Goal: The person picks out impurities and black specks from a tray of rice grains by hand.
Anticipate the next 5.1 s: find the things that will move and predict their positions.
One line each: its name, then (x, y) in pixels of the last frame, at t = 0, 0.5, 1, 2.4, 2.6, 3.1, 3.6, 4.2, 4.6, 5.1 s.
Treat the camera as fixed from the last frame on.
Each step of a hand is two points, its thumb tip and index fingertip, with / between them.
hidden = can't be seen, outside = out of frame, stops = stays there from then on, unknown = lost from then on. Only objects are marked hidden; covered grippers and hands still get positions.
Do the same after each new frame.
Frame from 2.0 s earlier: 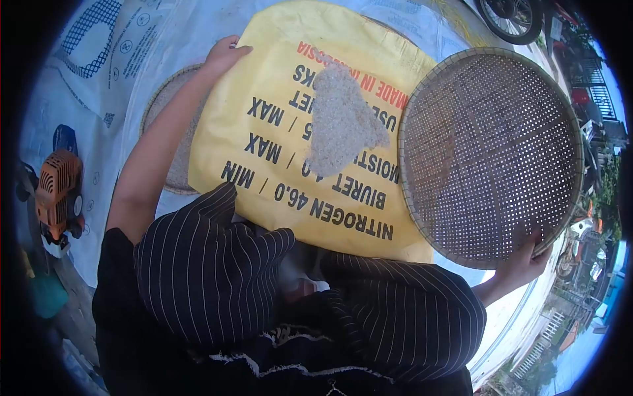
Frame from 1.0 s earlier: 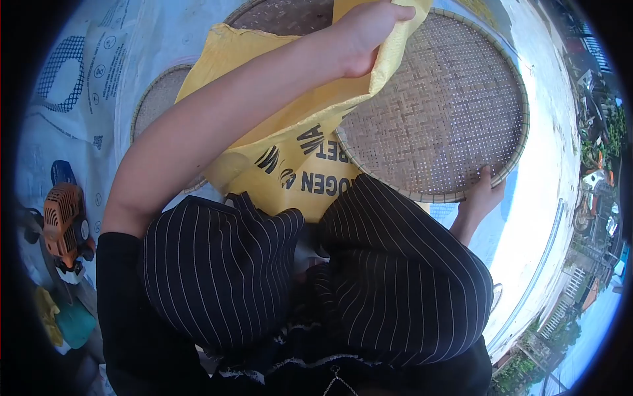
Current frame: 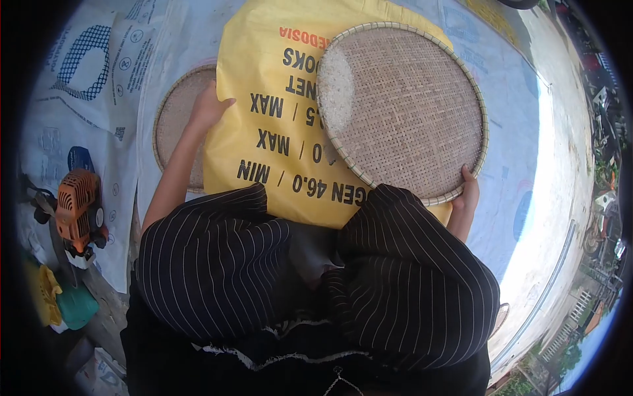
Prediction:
round woven bamboo sieve tray: (402, 113) (385, 87) (378, 104) (357, 105) (342, 107) (343, 109) (342, 109) (340, 109) (339, 109) (364, 102)
yellow printed sack: (302, 119) (281, 127) (258, 176) stops
pile of white rice grains: (336, 91) (344, 65) (349, 90) (363, 108) (344, 109) (343, 111) (344, 110) (346, 109) (348, 109) (362, 103)
left hand: (233, 101)/(222, 88) (244, 68)/(226, 55) (296, 88)/(305, 89) (277, 122)/(280, 112) (265, 131)/(267, 125) (264, 129)/(267, 124) (264, 129)/(268, 125) (264, 130)/(267, 127) (263, 133)/(270, 121) (274, 139)/(283, 122)
right hand: (463, 167)/(461, 162) (452, 158)/(446, 151) (448, 158)/(444, 152) (447, 141)/(442, 144) (431, 138)/(435, 140) (390, 135)/(395, 133) (421, 124)/(417, 122) (389, 136)/(392, 135) (407, 132)/(405, 134) (485, 140)/(481, 145)

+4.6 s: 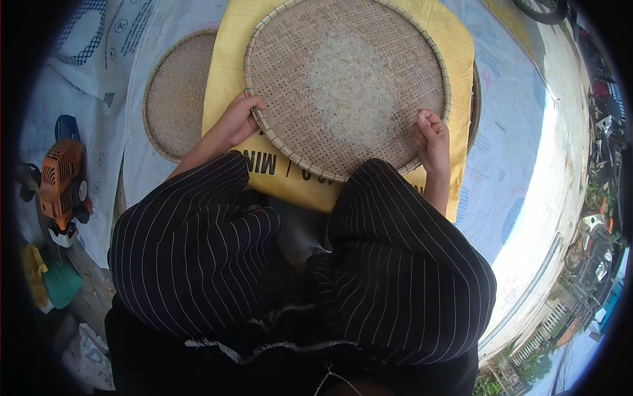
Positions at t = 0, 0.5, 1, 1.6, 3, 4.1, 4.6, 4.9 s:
round woven bamboo sieve tray: (347, 85) (375, 82) (329, 67) (346, 97) stops
pile of white rice grains: (352, 87) (370, 81) (324, 67) (348, 91) (343, 86) stops
left hand: (264, 102)/(272, 90) (275, 109)/(286, 93) (248, 98)/(262, 85) (259, 121)/(269, 108) (260, 121)/(268, 104) stops
right hand: (417, 118)/(414, 120) (498, 140)/(493, 144) (480, 134)/(476, 152) (419, 100)/(417, 104) (412, 58)/(408, 64) (415, 57)/(410, 61) (405, 56)/(403, 60) (400, 62)/(405, 64)

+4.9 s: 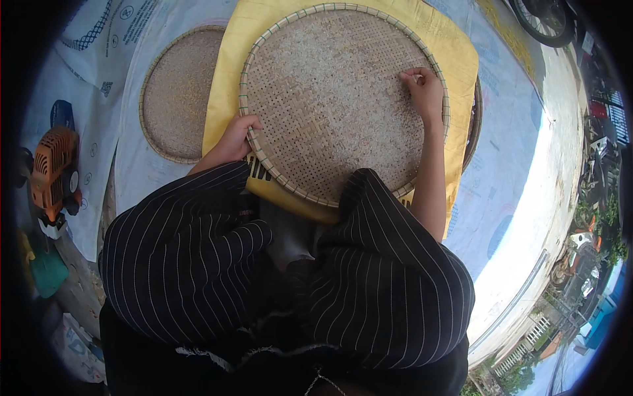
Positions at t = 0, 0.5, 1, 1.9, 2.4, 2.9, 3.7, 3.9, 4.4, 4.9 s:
right hand: (405, 76)/(410, 78) (442, 72)/(434, 78) (440, 69)/(442, 84) (447, 73)/(441, 71) (412, 68)/(415, 69) (450, 68)/(447, 67) (422, 54)/(419, 60) (447, 57)/(439, 62) (392, 51)/(398, 50) (433, 53)/(427, 49)

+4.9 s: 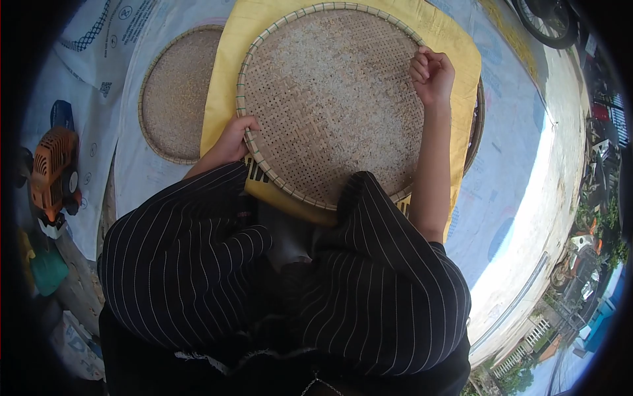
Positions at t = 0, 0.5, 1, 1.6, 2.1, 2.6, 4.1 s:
right hand: (435, 54)/(429, 50) (395, 65)/(401, 66) (440, 50)/(438, 61) (392, 56)/(395, 56) (441, 65)/(436, 69) (422, 85)/(425, 92) (430, 84)/(425, 86)

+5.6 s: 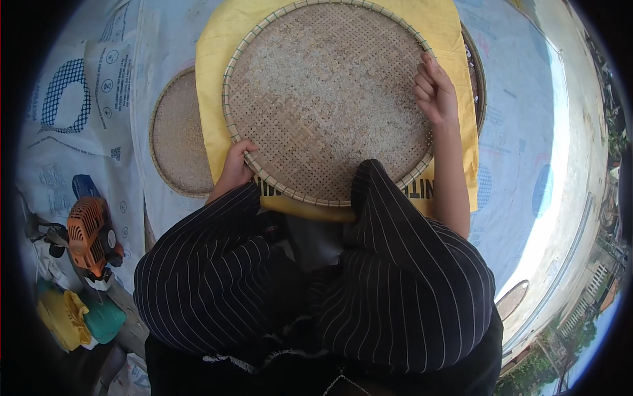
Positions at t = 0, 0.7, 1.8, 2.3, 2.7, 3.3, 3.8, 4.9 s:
right hand: (421, 62)/(416, 64) (400, 71)/(401, 72) (405, 84)/(410, 83) (403, 80)/(408, 80) (427, 73)/(422, 73) (402, 79)/(408, 81) (449, 68)/(444, 75) (428, 70)/(422, 70)

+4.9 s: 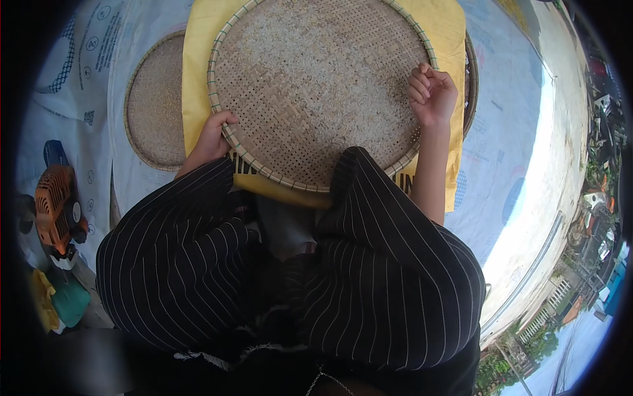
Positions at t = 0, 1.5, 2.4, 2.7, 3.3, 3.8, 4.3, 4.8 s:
round woven bamboo sieve tray: (323, 87) (306, 82) (322, 76) (321, 83) stops
pile of white rice grains: (324, 78) (298, 84) (321, 60) (321, 72) stops
right hand: (431, 69)/(425, 67) (228, 22)/(228, 26) (157, 84)/(128, 82) outside (383, 56)/(388, 55) (417, 44)/(413, 45) (383, 49)/(387, 50) (381, 47)/(384, 47)

